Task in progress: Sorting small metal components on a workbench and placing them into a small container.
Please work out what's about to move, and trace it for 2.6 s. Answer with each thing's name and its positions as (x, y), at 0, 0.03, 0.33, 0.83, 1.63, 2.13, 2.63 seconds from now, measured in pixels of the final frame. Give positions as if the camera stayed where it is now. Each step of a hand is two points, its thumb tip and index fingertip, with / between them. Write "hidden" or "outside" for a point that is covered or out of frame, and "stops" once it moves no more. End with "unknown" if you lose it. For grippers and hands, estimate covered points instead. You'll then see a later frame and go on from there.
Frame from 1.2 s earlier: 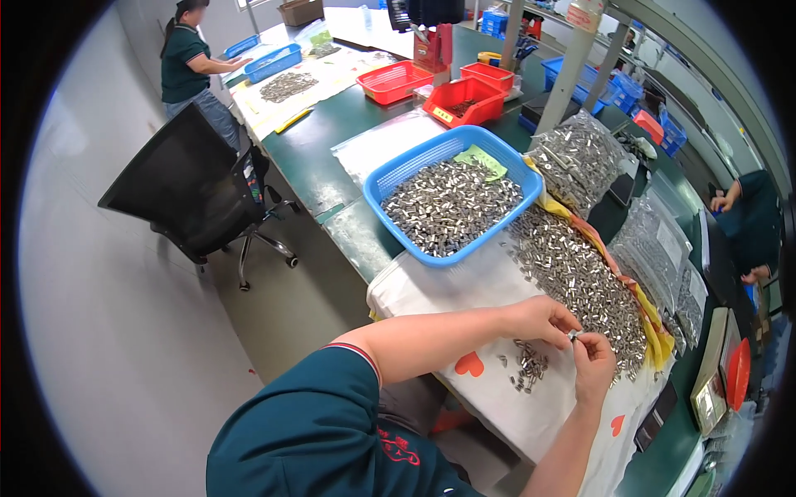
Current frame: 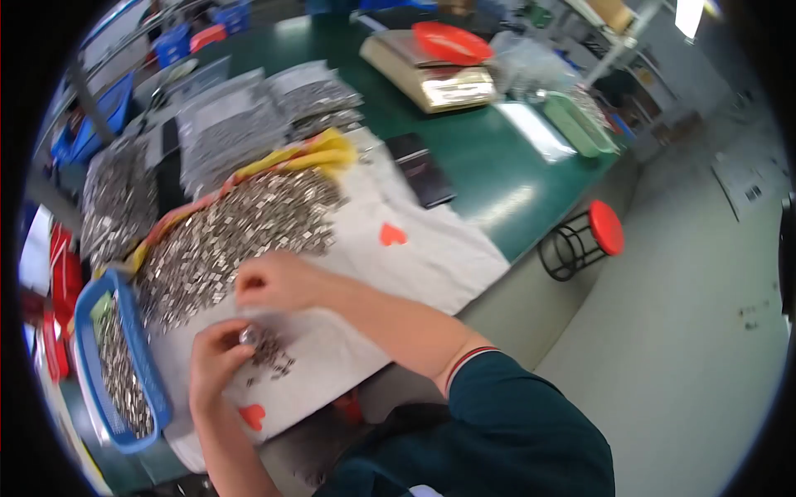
silver metal ring gauge: (249, 335) (258, 336) (277, 337) (257, 300) (261, 297) (291, 324) (270, 307)
left hand: (251, 343)/(248, 316) (259, 345)/(257, 320) (279, 349)/(277, 322) (262, 312)/(256, 288) (267, 309)/(261, 288) (292, 341)/(289, 315) (275, 321)/(271, 297)
right hand: (247, 310)/(247, 302) (253, 291)/(254, 284) (275, 250)/(278, 247) (278, 271)/(281, 268) (270, 300)/(269, 293) (306, 264)/(302, 259) (300, 255)/(302, 254)

